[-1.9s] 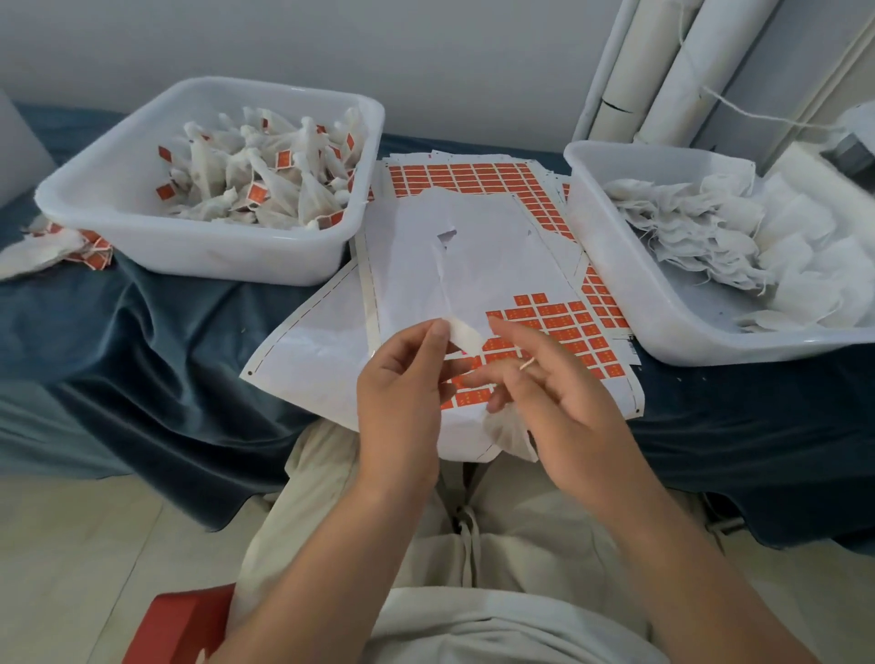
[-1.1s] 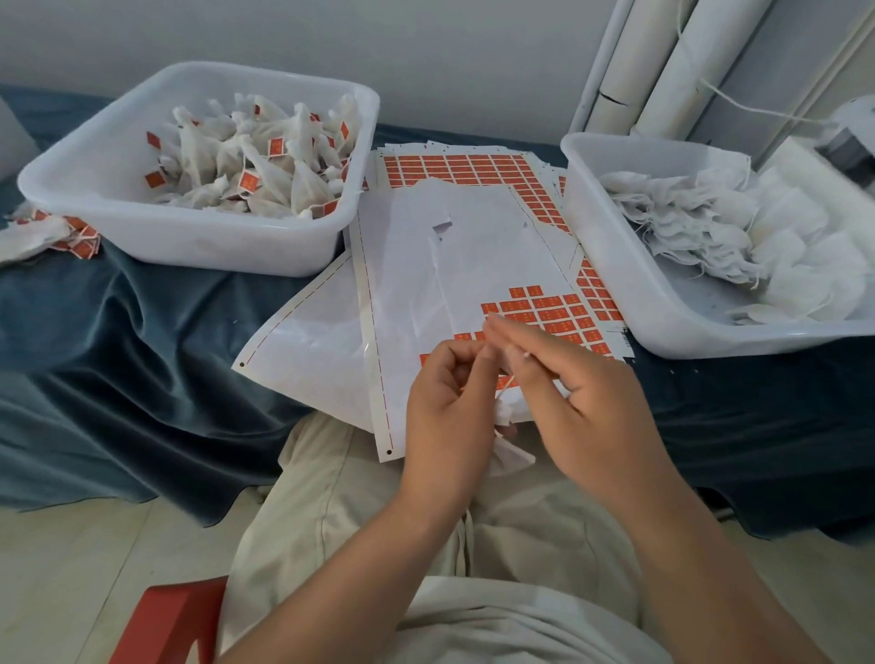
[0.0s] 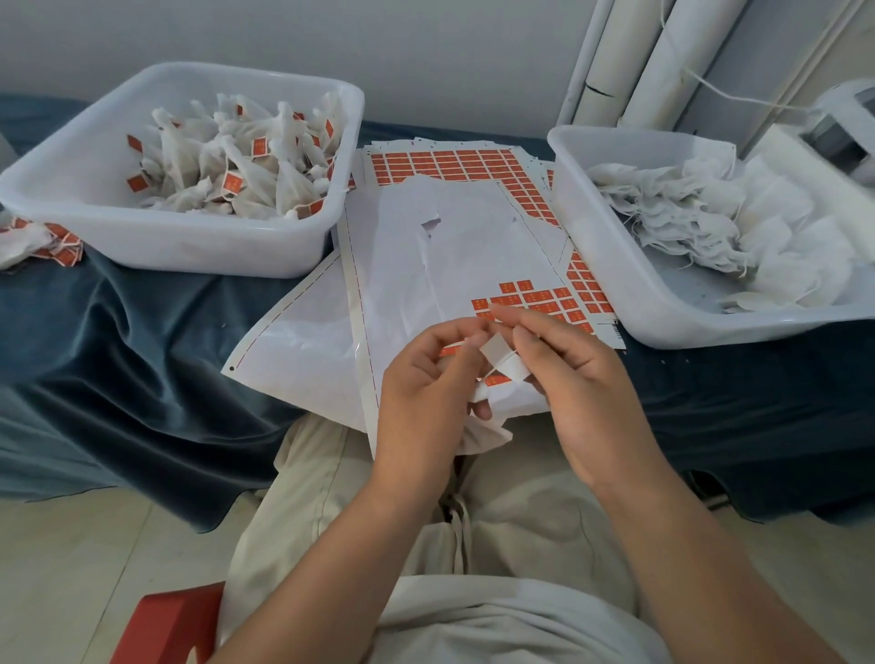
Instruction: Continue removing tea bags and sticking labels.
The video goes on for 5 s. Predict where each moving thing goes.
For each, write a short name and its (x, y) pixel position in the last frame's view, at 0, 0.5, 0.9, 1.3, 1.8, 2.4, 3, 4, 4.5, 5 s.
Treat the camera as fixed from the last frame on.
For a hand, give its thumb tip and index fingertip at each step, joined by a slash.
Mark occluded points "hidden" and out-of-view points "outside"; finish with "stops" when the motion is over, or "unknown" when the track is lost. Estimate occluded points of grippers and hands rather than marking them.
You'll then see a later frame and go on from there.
white tea bag: (481, 434) (478, 436) (471, 429) (467, 421) (324, 325) (193, 193) stops
small orange label with white back: (503, 357) (518, 378) (476, 378) (487, 375) (340, 227) hidden hidden hidden hidden hidden
white tea bag: hidden hidden hidden hidden hidden hidden hidden (603, 258) (482, 368) (465, 345)
left hand: (480, 332)/(494, 330) (515, 351)/(491, 334) (482, 335)/(465, 316) (491, 343)/(509, 354) (332, 210)/(347, 230) (170, 74)/(157, 83) (451, 303)/(462, 349) (495, 320)/(468, 279) (473, 322)/(500, 342) (505, 327)/(510, 364)
right hand: (520, 331)/(496, 300) (522, 329)/(498, 297) (488, 339)/(472, 368) (503, 349)/(489, 384) (506, 350)/(493, 390) (508, 345)/(507, 381) (689, 245)/(675, 257) (594, 242)/(574, 193) (516, 339)/(510, 345) (533, 325)/(573, 354)

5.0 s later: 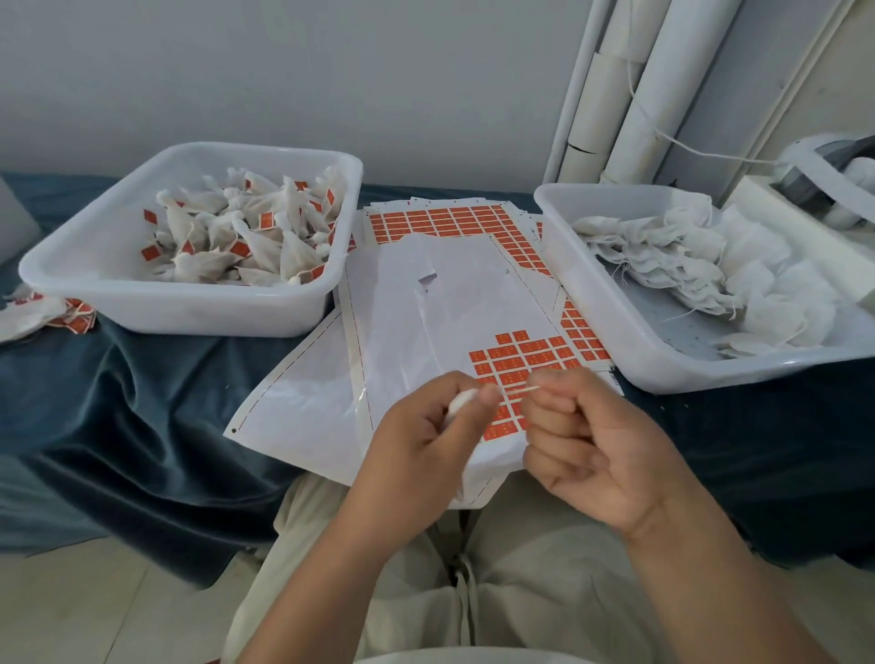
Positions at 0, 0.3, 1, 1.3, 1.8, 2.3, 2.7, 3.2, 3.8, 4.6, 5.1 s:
white tea bag: (461, 408) (468, 414) (471, 427) (491, 465) (484, 437) (488, 415) (508, 478) (477, 489) (479, 478) (447, 531) (441, 532)
left hand: (498, 390)/(505, 426) (504, 395)/(513, 418) (503, 422)/(480, 460) (500, 429)/(519, 463) (485, 383)/(525, 396) (493, 404)/(479, 438) (513, 478)/(488, 504) (504, 413)/(500, 470) (487, 411)/(488, 462) (503, 475)/(482, 514) (505, 473)/(475, 514)
right hand: (525, 386)/(566, 413) (554, 358)/(577, 397) (557, 337)/(542, 372) (552, 359)/(537, 382) (492, 403)/(480, 421) (502, 436)/(495, 455) (495, 459)/(504, 461) (515, 413)/(502, 417) (513, 409)/(509, 419) (497, 435)/(487, 427) (506, 426)/(496, 421)

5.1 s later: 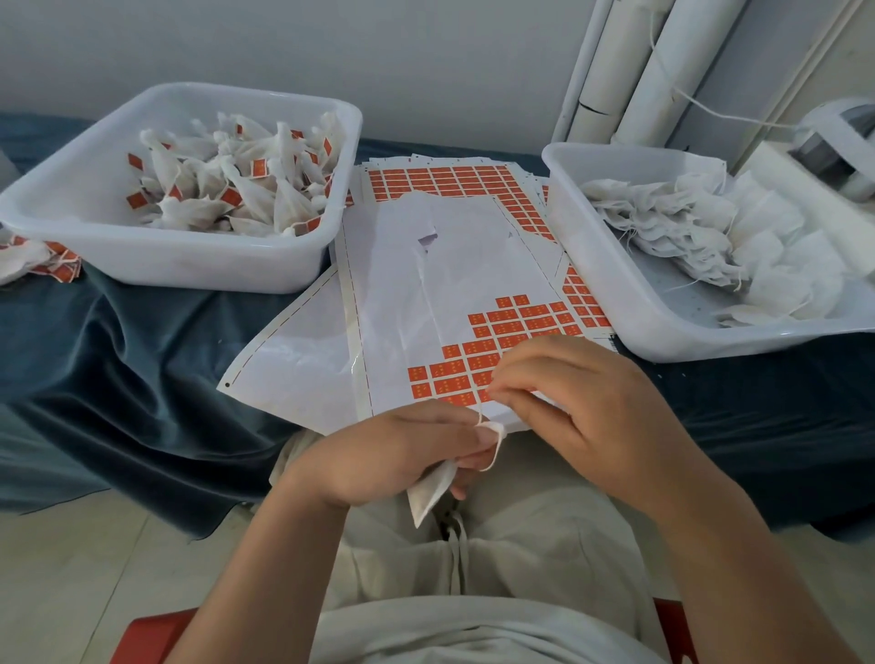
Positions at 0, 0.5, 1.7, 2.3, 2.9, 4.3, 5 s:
white tea bag: (436, 485) (435, 475) (451, 437) (448, 441) (444, 440) (477, 441) (476, 396)
left hand: (502, 429)/(470, 467) (489, 418)/(459, 456) (484, 369)/(470, 422) (489, 374)/(478, 423) (486, 373)/(475, 425) (490, 366)/(492, 421) (483, 347)/(477, 360)
right hand: (505, 384)/(495, 379) (497, 396)/(486, 396) (499, 375)/(478, 396) (500, 382)/(489, 397) (501, 376)/(507, 382) (515, 381)/(515, 403) (519, 378)/(503, 386)

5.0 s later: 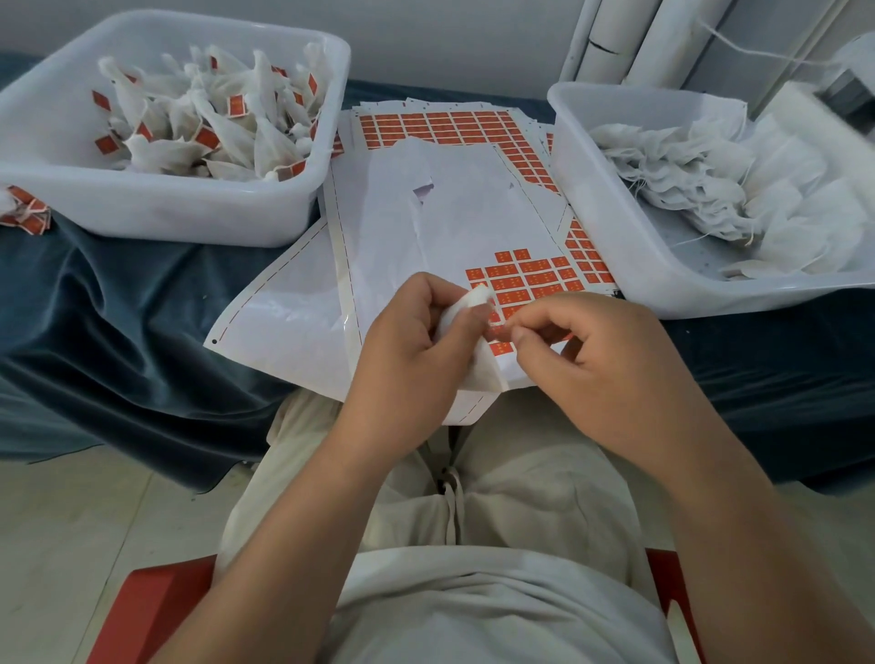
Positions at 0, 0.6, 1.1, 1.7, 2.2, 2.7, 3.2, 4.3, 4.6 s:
white tea bag: (473, 350) (465, 355) (449, 371) (457, 363) (446, 363) (436, 358) (464, 364) (493, 475) (485, 447)
left hand: (480, 298)/(475, 312) (477, 293)/(483, 320) (483, 299)/(497, 330) (487, 298)/(492, 330) (472, 290)/(487, 316) (458, 277)/(474, 298) (480, 299)/(485, 327) (431, 364)/(429, 319) (428, 338)/(431, 311)
right hand: (519, 331)/(501, 340) (505, 312)/(500, 333) (518, 285)/(489, 304) (504, 315)/(495, 336) (529, 319)/(530, 348) (547, 269)/(545, 283) (543, 277)/(551, 296) (445, 364)/(423, 380) (474, 327)/(454, 331)

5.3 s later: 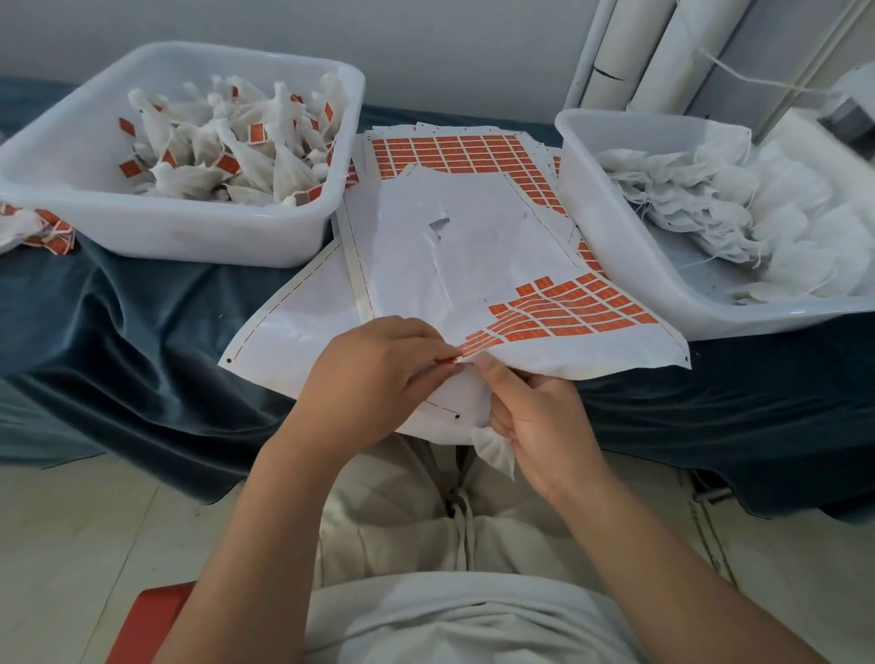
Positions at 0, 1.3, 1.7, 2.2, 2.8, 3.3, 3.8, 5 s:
white tea bag: (495, 450) (489, 458) (489, 453) (511, 443) (470, 537) (476, 518) (438, 474) hidden
small orange label with white back: (453, 356) (463, 350) (464, 356) (456, 358) (457, 323) (494, 368) (501, 386) (496, 361)
white backing sheet with orange labels: (481, 292) (479, 290) (480, 290) (480, 295) (470, 310) stops
left hand: (452, 363)/(450, 352) (458, 353)/(460, 344) (469, 356)/(469, 352) (455, 351)/(461, 361) (430, 324)/(435, 337) (482, 361)/(482, 375) (482, 370)/(473, 392) (473, 326)/(498, 323)
right hand: (480, 351)/(480, 336) (493, 351)/(476, 358) (488, 354)/(468, 349) (489, 367)/(507, 408) (464, 458)/(463, 504) (484, 415)/(464, 431) (513, 346)/(493, 374) (516, 334)/(494, 349)

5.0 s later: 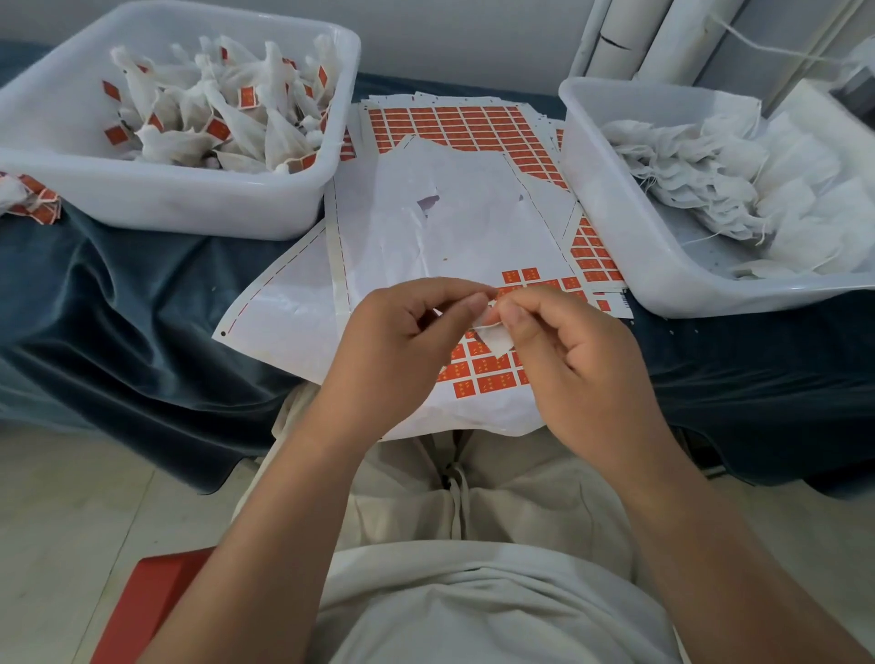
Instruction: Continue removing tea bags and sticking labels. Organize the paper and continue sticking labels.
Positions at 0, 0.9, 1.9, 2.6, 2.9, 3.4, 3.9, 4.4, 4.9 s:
white tea bag: hidden (427, 390) (438, 386) (404, 304) (390, 268) hidden hidden hidden hidden
small orange label with white back: (494, 333) (477, 321) (491, 346) (478, 331) (433, 178) hidden hidden hidden hidden
left hand: (471, 297)/(496, 294) (473, 306)/(470, 326) (488, 327)/(478, 298) (478, 310)/(482, 333) (432, 156)/(434, 181) outside (494, 282)/(456, 338) (497, 299)/(481, 353) (494, 299)/(488, 341)
right hand: (515, 304)/(492, 320) (523, 298)/(505, 310) (515, 291)/(482, 312) (488, 321)/(477, 356) (510, 299)/(475, 337) (507, 317)/(476, 361) (623, 222)/(619, 257) (709, 241)/(696, 231) (762, 77)/(752, 96)

